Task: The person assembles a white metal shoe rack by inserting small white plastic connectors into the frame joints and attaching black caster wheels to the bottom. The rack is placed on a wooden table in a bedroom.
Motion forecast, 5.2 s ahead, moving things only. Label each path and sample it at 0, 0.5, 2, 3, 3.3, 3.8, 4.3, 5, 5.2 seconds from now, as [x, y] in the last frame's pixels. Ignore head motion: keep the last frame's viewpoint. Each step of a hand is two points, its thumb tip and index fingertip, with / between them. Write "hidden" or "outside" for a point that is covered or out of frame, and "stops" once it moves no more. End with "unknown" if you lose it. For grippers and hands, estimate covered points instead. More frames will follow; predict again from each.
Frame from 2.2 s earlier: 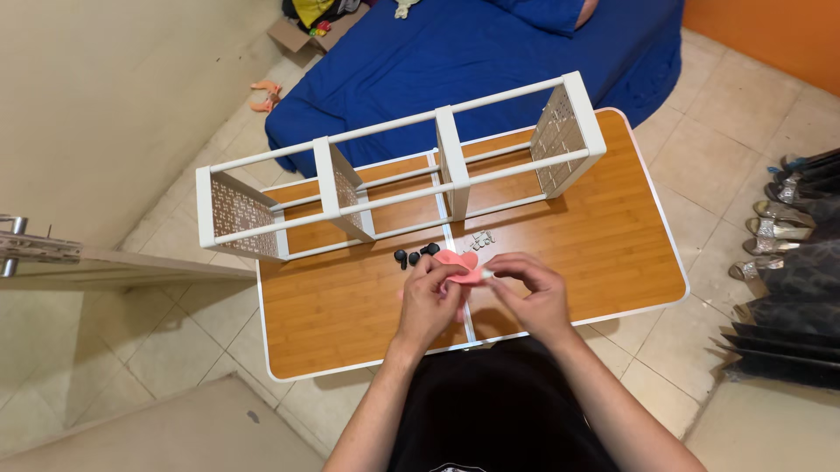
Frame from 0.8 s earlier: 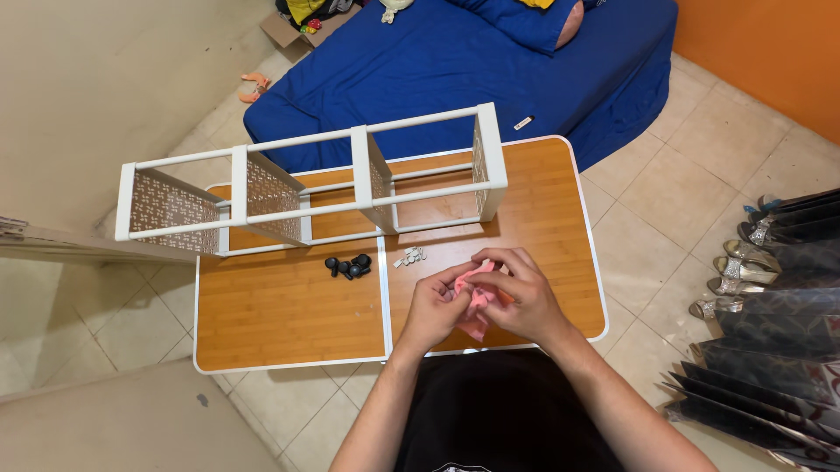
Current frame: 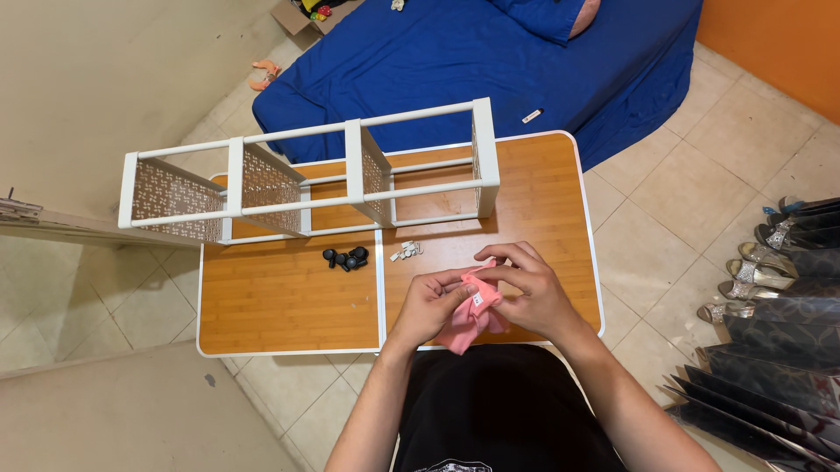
pink cloth: [472, 311] [476, 300] [482, 294] [491, 286] [494, 259] [496, 279] [458, 322] [415, 362] [417, 348]
small white plastic connector: hidden hidden hidden [504, 254] [526, 240] [512, 246] [467, 288] [427, 344] [432, 336]
left hand: [472, 286]/[483, 273] [476, 279]/[479, 274] [480, 272]/[489, 267] [482, 261]/[488, 256] [488, 250]/[488, 239] [495, 256]/[498, 245] [459, 286]/[466, 281] [423, 338]/[432, 336] [423, 331]/[430, 328]
right hand: [483, 297]/[474, 275] [486, 285]/[485, 266] [499, 279]/[498, 256] [515, 265]/[507, 248] [526, 250]/[530, 233] [514, 254]/[519, 242] [468, 297]/[474, 282] [430, 355]/[434, 342] [435, 348]/[437, 329]

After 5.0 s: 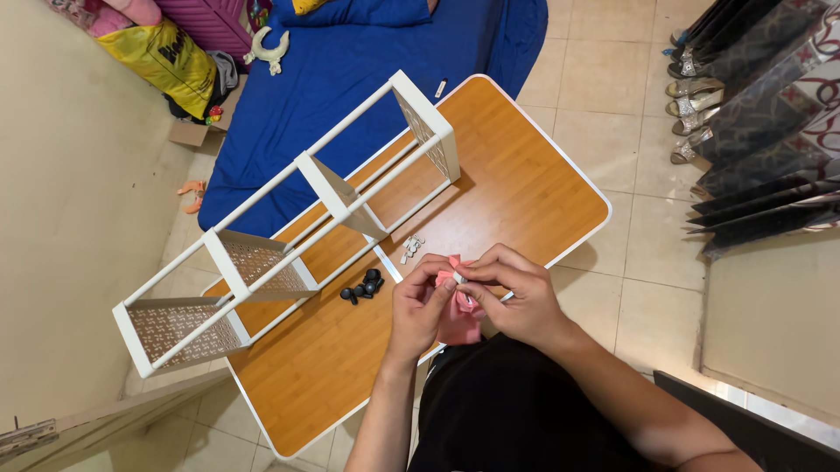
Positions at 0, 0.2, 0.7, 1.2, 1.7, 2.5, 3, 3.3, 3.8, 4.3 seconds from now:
pink cloth: [458, 304] [453, 291] [464, 251] [451, 198] [449, 196] [454, 196] [455, 195] [456, 197] [460, 204] [457, 233]
small white plastic connector: [458, 277] [458, 268] [470, 211] [455, 153] [437, 155] [439, 155] [440, 155] [441, 155] [439, 154] [440, 148]
left hand: [453, 280]/[459, 274] [449, 274]/[454, 269] [451, 228]/[453, 220] [434, 180]/[437, 176] [436, 164]/[410, 142] [437, 166]/[427, 142] [438, 168]/[431, 146] [439, 168]/[432, 146] [443, 171]/[431, 149] [452, 212]/[439, 192]
right hand: [466, 285]/[462, 270] [466, 278]/[459, 259] [479, 222]/[471, 207] [461, 159]/[453, 149] [442, 160]/[439, 152] [440, 165]/[441, 157] [443, 163]/[443, 158] [445, 162]/[444, 160] [447, 165]/[444, 153] [449, 217]/[445, 215]

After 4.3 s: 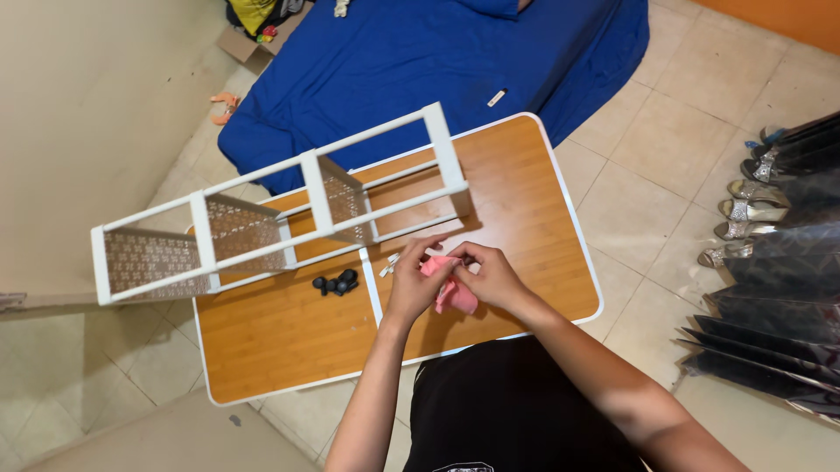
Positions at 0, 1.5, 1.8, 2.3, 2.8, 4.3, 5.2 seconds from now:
pink cloth: [450, 285] [406, 337] [404, 324] [398, 288] [385, 327] [441, 327] [456, 300]
small white plastic connector: hidden hidden [423, 288] [385, 286] [376, 317] [438, 294] [469, 276]
left hand: [452, 263]/[446, 238] [394, 315]/[389, 298] [387, 318]/[390, 299] [384, 290]/[395, 275] [382, 307]/[393, 304] [433, 294]/[444, 283] [460, 275]/[466, 276]
right hand: [449, 263]/[445, 259] [420, 293]/[417, 290] [424, 292]/[420, 286] [391, 296]/[389, 283] [380, 324]/[377, 311] [442, 300]/[437, 288] [469, 283]/[464, 268]

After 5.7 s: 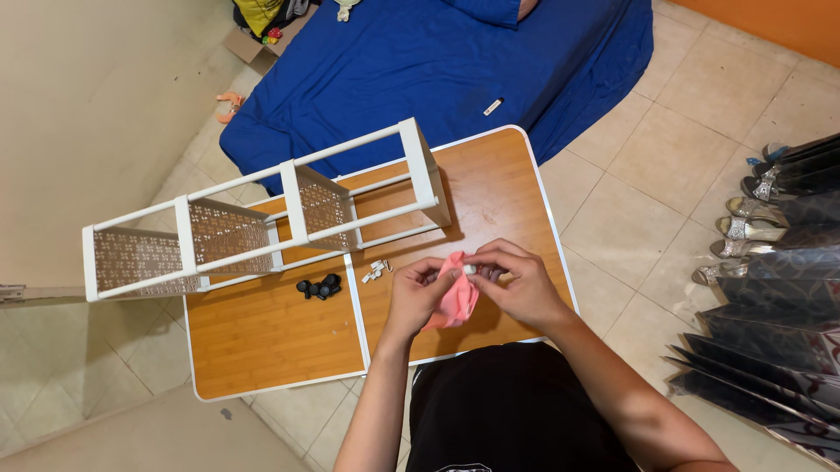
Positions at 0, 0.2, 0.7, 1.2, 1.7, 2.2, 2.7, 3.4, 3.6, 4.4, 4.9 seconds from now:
white shoe rack: [269, 222] [269, 222] [267, 228] [289, 228] [316, 223] [322, 227] [311, 235] [304, 238] [304, 238] [291, 239] [299, 240]
pink cloth: [454, 292] [461, 268] [446, 232] [470, 247] [489, 267] [488, 276] [449, 282] [387, 265] [374, 281] [365, 292] [363, 299]
small white plastic connector: [469, 269] [481, 256] [483, 263] [482, 252] [493, 241] [499, 241] [451, 277] [374, 291] [374, 285] [361, 279] [362, 284]
left hand: [455, 272]/[458, 269] [457, 248]/[460, 243] [440, 209]/[440, 205] [464, 235]/[464, 227] [488, 256]/[489, 251] [483, 264]/[486, 254] [444, 264]/[441, 252] [403, 294]/[393, 270] [401, 295]/[395, 269] [398, 291]/[394, 272] [385, 297]/[383, 278]
right hand: [473, 279]/[465, 263] [484, 266]/[479, 250] [484, 271]/[481, 259] [484, 258]/[482, 242] [492, 245]/[491, 232] [500, 244]/[500, 236] [453, 285]/[449, 274] [374, 298]/[372, 285] [379, 291]/[372, 276] [367, 286]/[358, 274] [365, 290]/[357, 280]

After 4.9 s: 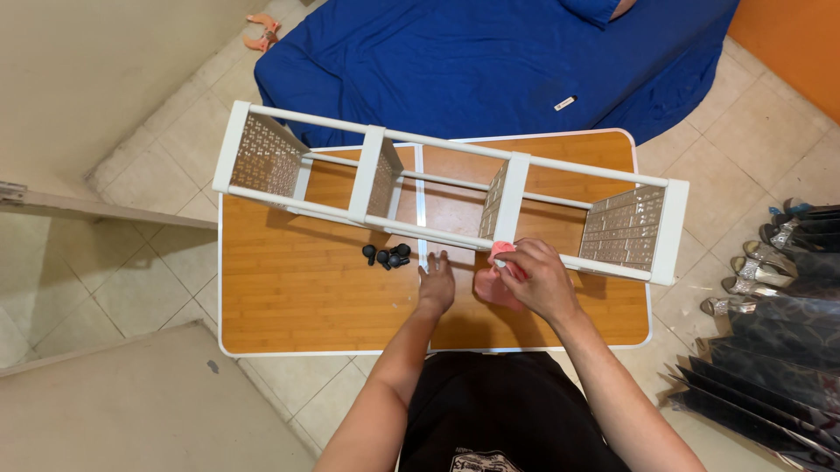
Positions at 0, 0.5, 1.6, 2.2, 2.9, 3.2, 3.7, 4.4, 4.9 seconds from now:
white shoe rack: [446, 201] [450, 203] [437, 217] [435, 225] [451, 210] [451, 210] [451, 210] [471, 199] [477, 199]
pink cloth: [499, 279] [494, 282] [466, 299] [462, 305] [565, 318] [625, 312] [690, 301] [668, 283] [657, 291]
small white plastic connector: [500, 264] [502, 264] [478, 280] [470, 286] [568, 291] [651, 280] [723, 291] [685, 232] [663, 215]
pile of white plastic connectors: [430, 265] [415, 259] [408, 271] [406, 275] [421, 270] stops
left hand: [445, 280]/[444, 260] [431, 285]/[431, 260] [422, 304]/[424, 277] [445, 291]/[428, 260] [568, 326]/[556, 303] [620, 290]/[611, 289] [702, 291]/[692, 291] [658, 249]/[666, 224] [672, 238]/[668, 194]
right hand: [500, 270]/[498, 258] [502, 271]/[504, 260] [476, 287]/[480, 277] [469, 292]/[471, 282] [573, 303]/[574, 282] [655, 292]/[653, 273] [708, 302]/[714, 284] [686, 240]/[687, 228] [665, 221]/[667, 211]

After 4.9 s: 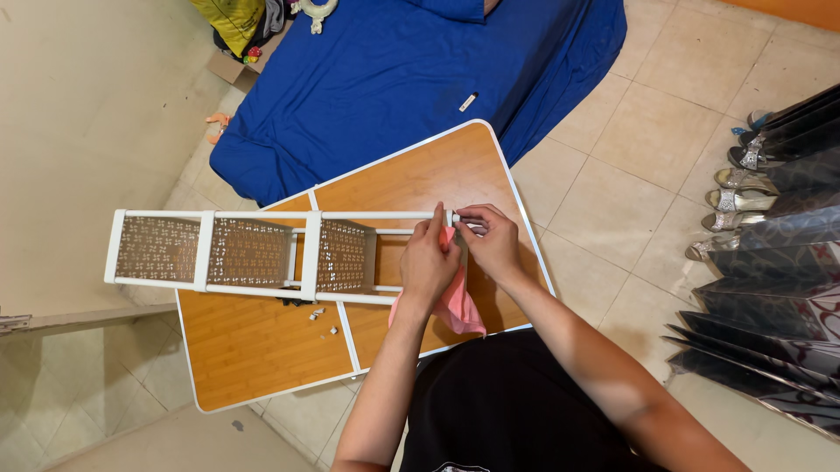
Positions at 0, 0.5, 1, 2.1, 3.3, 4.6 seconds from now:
pink cloth: [454, 295] [458, 296] [457, 299] [454, 297] [422, 314] [341, 344]
left hand: [457, 241]/[440, 202] [457, 242]/[443, 204] [457, 239]/[446, 204] [460, 223]/[446, 216] [399, 264]/[411, 271] [337, 346]/[341, 332]
right hand: [458, 223]/[459, 212] [459, 222]/[460, 210] [460, 222]/[458, 211] [462, 222]/[452, 218] [440, 267]/[431, 252] [368, 365]/[367, 349]

